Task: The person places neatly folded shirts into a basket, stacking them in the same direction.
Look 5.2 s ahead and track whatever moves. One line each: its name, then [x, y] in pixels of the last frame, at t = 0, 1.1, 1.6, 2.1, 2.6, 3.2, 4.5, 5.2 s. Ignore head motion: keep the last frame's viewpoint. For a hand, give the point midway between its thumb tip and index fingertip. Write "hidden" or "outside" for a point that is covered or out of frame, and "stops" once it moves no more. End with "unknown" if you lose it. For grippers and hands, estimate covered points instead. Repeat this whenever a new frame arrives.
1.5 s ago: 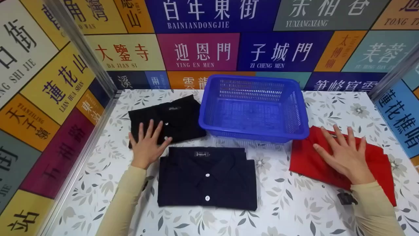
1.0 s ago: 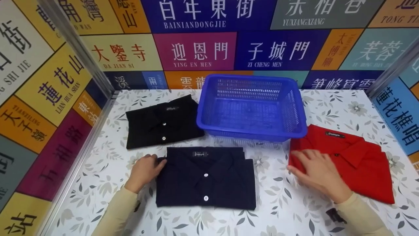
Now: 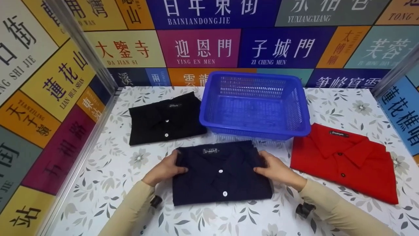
navy folded shirt: [222, 174] [231, 171] [236, 162] [245, 145] [254, 122] [256, 98] [254, 107] [251, 109]
left hand: [189, 160] [196, 155] [200, 146] [206, 128] [210, 104] [215, 81] [217, 97] [221, 89]
right hand: [258, 161] [268, 157] [277, 150] [291, 135] [302, 111] [303, 87] [297, 102] [294, 94]

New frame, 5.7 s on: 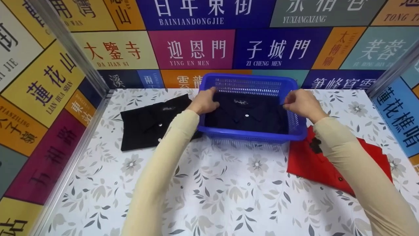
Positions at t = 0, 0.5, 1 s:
left hand: [222, 94] [240, 119] [270, 154]
right hand: [289, 103] [274, 120] [288, 136]

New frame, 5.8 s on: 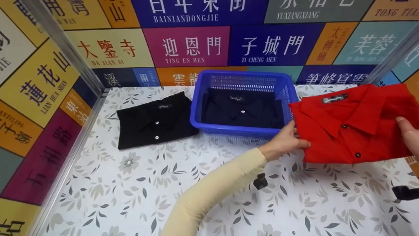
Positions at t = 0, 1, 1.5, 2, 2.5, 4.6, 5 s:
red folded shirt: [354, 125] [299, 112] [272, 97] [251, 82] [248, 82] [241, 109] [241, 109]
left hand: [310, 130] [260, 124] [233, 99] [211, 76] [209, 75] unknown
right hand: [406, 107] [343, 87] [314, 80] [299, 76] [294, 77] [260, 116] [242, 135]

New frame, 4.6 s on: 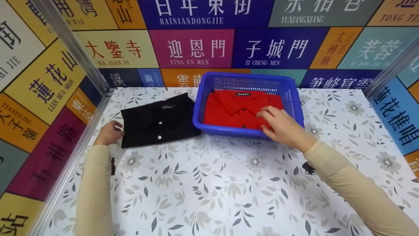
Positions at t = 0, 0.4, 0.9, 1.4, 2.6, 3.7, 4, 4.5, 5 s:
black folded shirt: [160, 121] [159, 121] [159, 124] [154, 125] [149, 133] [148, 124] [152, 114] [173, 103] [218, 98]
right hand: [263, 118] [244, 137] [225, 151] [191, 137] [191, 122] [180, 119] [189, 108] [222, 96] [265, 91]

